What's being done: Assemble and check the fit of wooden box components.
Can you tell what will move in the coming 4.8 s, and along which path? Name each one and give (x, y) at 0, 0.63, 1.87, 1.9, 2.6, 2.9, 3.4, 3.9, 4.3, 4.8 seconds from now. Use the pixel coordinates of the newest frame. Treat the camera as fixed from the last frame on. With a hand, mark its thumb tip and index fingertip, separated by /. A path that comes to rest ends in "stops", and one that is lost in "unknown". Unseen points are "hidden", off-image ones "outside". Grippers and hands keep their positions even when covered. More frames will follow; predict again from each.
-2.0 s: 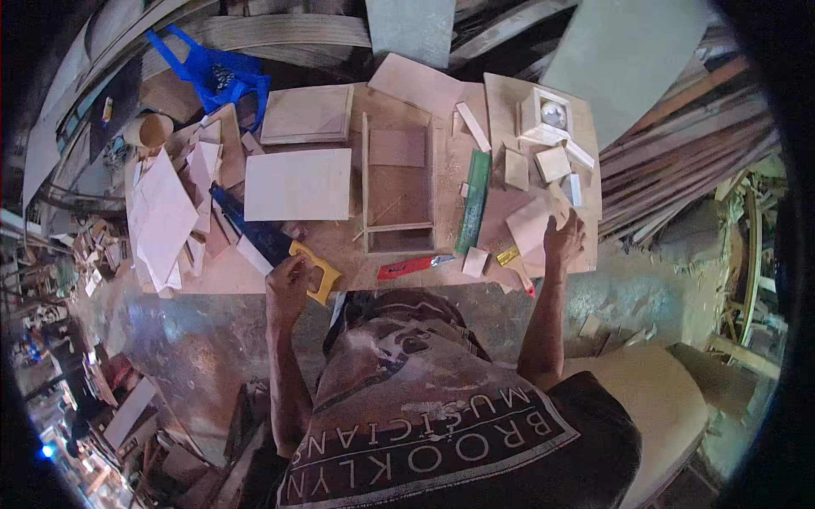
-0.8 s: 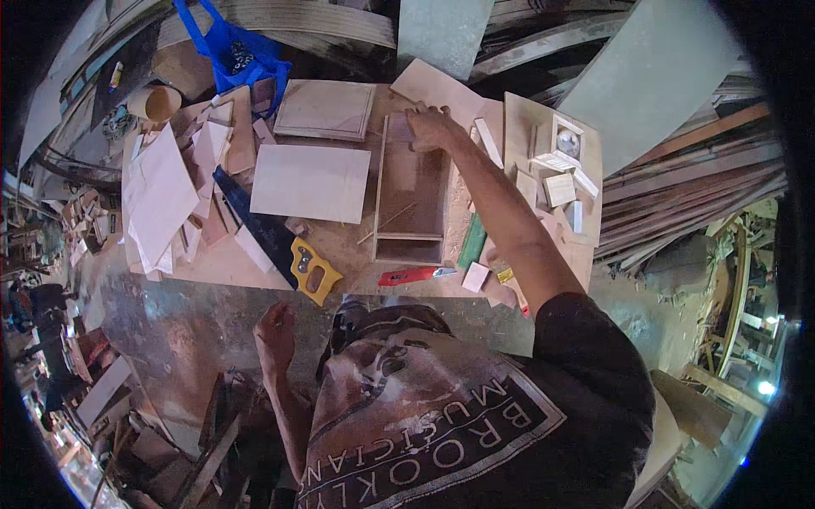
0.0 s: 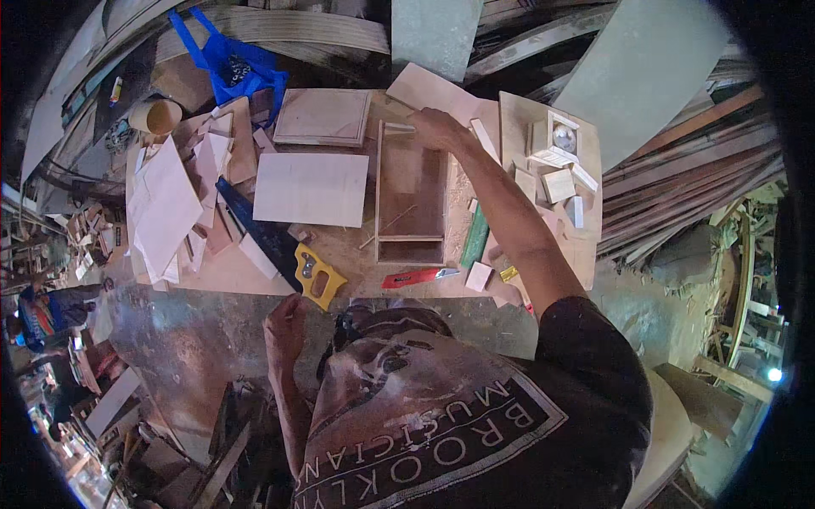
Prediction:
small rectangular plywood panel: (401, 130) (406, 144) (406, 145) (406, 144) (417, 145) stops
left hand: (301, 304)/(297, 296) (330, 262)/(327, 253) (384, 139)/(382, 128) (383, 140)/(381, 132) (384, 141)/(384, 141) (383, 141)/(382, 139) (385, 129)/(379, 102) (264, 202)/(265, 195) (346, 267)/(347, 257) (375, 264)/(364, 235)
right hand: (422, 133)/(420, 129) (421, 147)/(419, 139) (428, 144)/(424, 142) (427, 143)/(423, 142) (454, 157)/(449, 158) (450, 156)/(444, 158) (458, 149)/(445, 151) (497, 187)/(487, 184) (473, 231)/(465, 227) (450, 257)/(452, 238)

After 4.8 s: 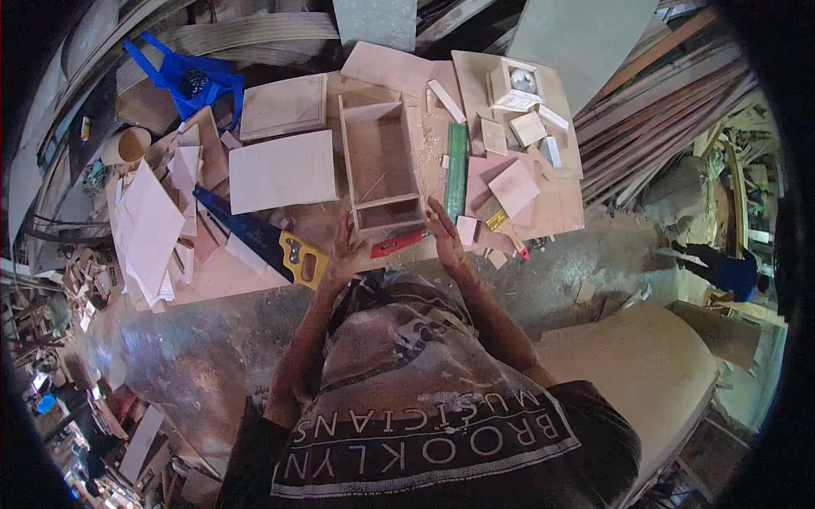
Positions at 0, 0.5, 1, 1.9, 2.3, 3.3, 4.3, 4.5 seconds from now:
left hand: (360, 237)/(346, 212) (388, 207)/(387, 181) (390, 213)/(402, 190) (361, 247)/(350, 222) (349, 236)/(343, 219) (403, 204)/(405, 204) stops
right hand: (434, 217)/(433, 199) (427, 232)/(435, 204) (433, 228)/(435, 197) (438, 220)/(435, 198) (441, 213)/(441, 187) (420, 223)/(419, 199) stops

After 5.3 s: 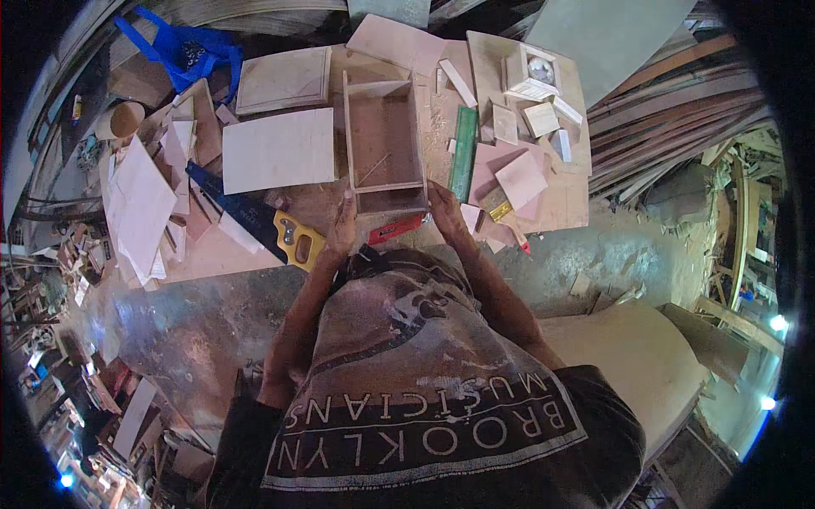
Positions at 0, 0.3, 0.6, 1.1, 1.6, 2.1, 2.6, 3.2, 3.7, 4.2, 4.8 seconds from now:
left hand: (346, 204)/(344, 187) (343, 196)/(349, 196) (353, 191)/(358, 184) (354, 198)/(351, 185) (351, 192)/(353, 187) (358, 193)/(353, 185) (364, 191)/(355, 177) (361, 190)/(351, 174) (361, 193)/(355, 180) (359, 186)/(352, 175) (354, 185)/(350, 173)

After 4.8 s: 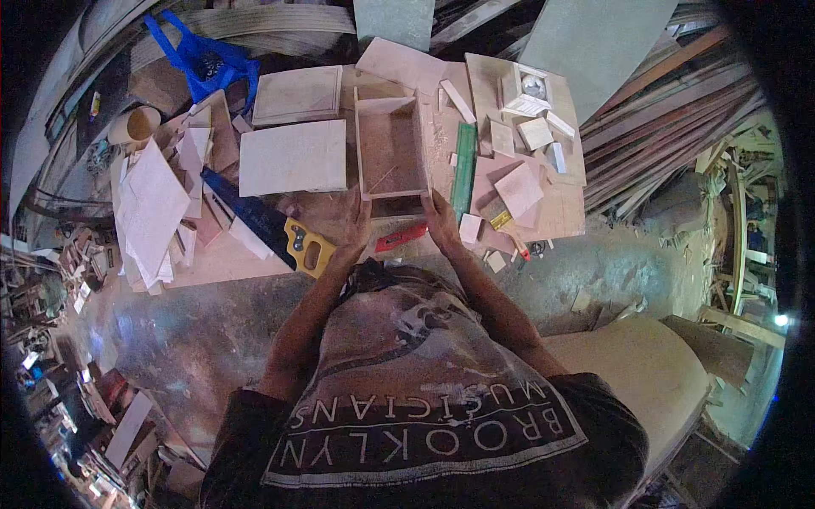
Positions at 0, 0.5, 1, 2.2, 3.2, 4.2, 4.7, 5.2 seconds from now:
left hand: (363, 197)/(359, 188) (346, 203)/(352, 196) (358, 226)/(352, 204) (367, 208)/(370, 187) (367, 223)/(361, 203) (366, 218)/(358, 198) (372, 206)/(371, 187) (371, 210)/(372, 198)
right hand: (425, 193)/(423, 189) (444, 197)/(436, 189) (441, 204)/(438, 191) (427, 207)/(423, 188) (425, 223)/(434, 184) (447, 210)/(441, 174) (426, 205)/(423, 186) (428, 202)/(423, 191)

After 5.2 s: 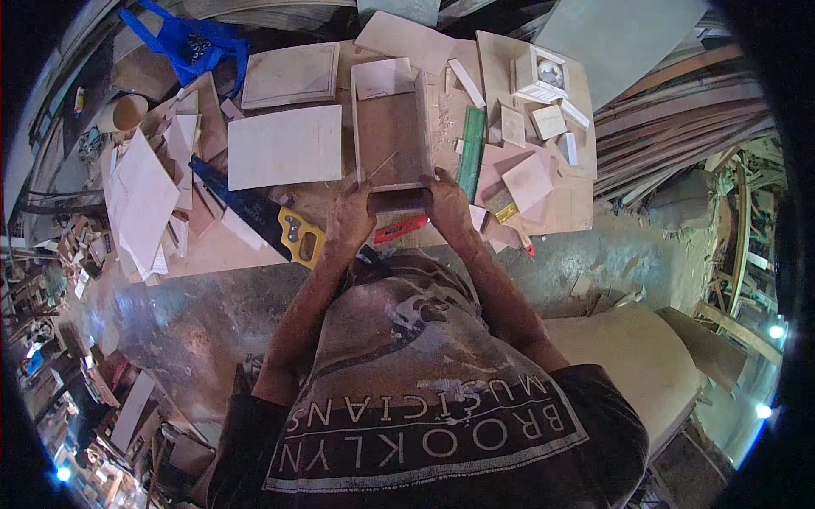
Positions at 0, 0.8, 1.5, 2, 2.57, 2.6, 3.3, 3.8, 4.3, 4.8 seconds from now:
left hand: (368, 199)/(369, 185) (365, 203)/(369, 183) (369, 201)/(369, 186) (369, 198)/(371, 175) (352, 223)/(347, 199) (353, 223)/(349, 199) (362, 230)/(362, 197) (351, 219)/(352, 200) (366, 200)/(364, 180) (367, 202)/(366, 189)
right hand: (429, 190)/(425, 177) (428, 193)/(423, 181) (427, 193)/(424, 181) (427, 192)/(422, 173) (453, 196)/(452, 178) (450, 198)/(448, 181) (435, 199)/(427, 190) (444, 195)/(444, 178) (428, 190)/(426, 172) (429, 191)/(426, 182)

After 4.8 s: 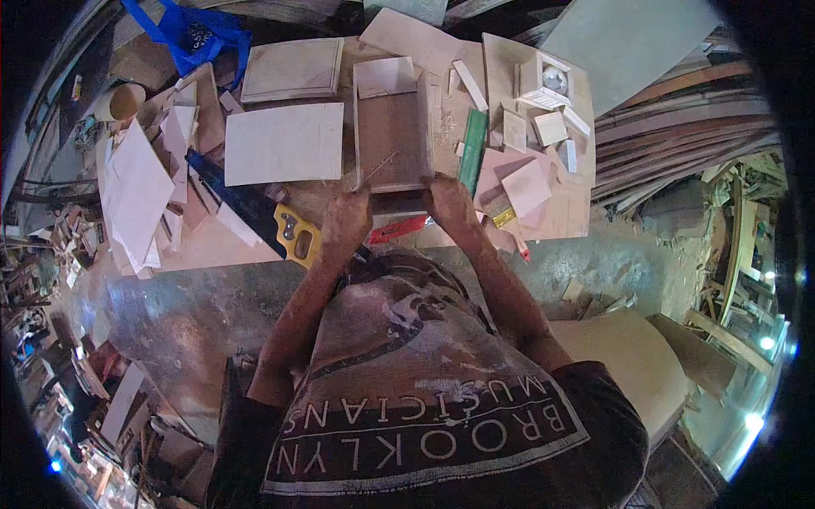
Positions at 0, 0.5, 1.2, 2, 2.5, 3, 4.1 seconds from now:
right hand: (429, 193)/(426, 183) (428, 192)/(427, 188) (427, 192)/(427, 182) (428, 191)/(430, 189) (427, 191)/(429, 188) (428, 192)/(427, 189) (454, 185)/(456, 164)

